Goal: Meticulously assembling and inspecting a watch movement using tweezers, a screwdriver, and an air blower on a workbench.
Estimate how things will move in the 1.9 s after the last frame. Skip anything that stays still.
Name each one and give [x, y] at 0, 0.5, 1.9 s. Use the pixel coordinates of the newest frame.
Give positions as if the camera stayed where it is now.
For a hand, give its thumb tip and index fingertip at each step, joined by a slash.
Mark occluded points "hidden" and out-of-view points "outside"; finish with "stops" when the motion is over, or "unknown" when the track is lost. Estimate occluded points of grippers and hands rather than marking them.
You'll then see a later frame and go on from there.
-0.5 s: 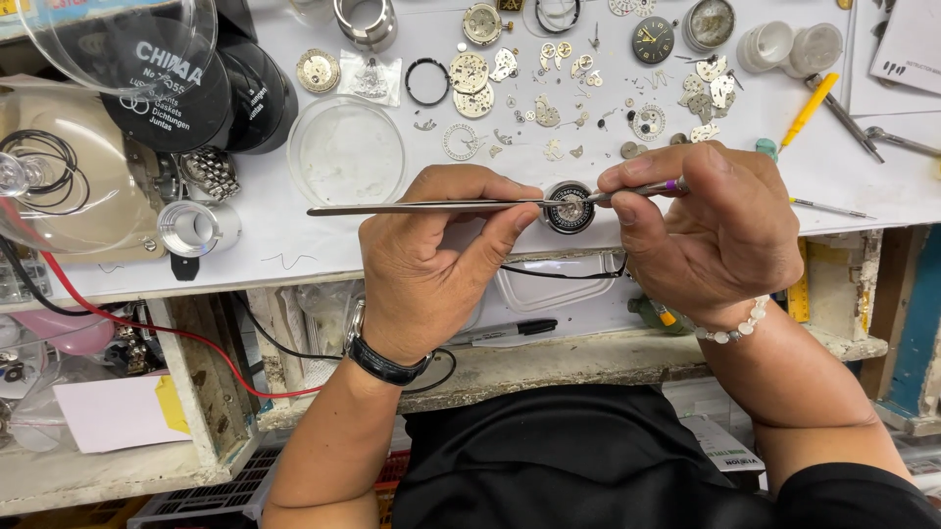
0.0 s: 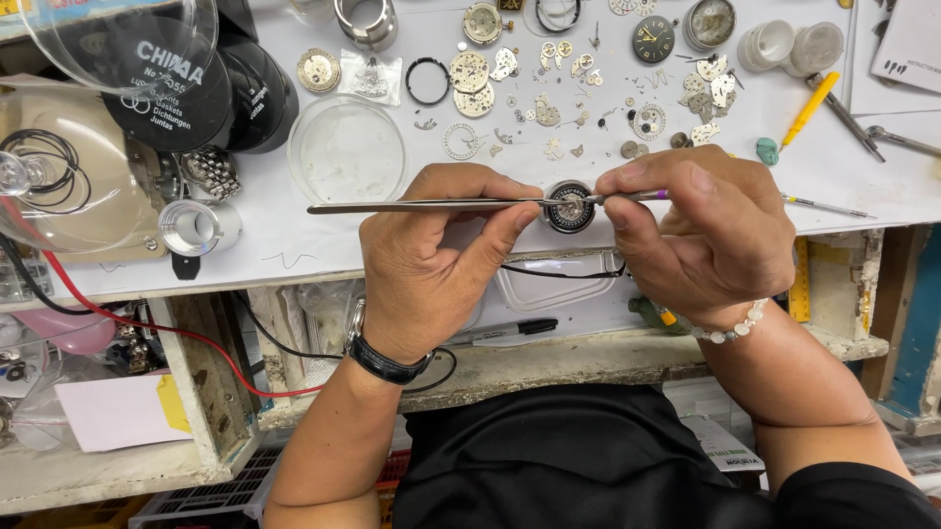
small screwdriver with purple band: [629, 197] [611, 203] [621, 199]
right hand: [618, 200]/[689, 177] [611, 210]/[649, 195] [633, 199]/[637, 172]

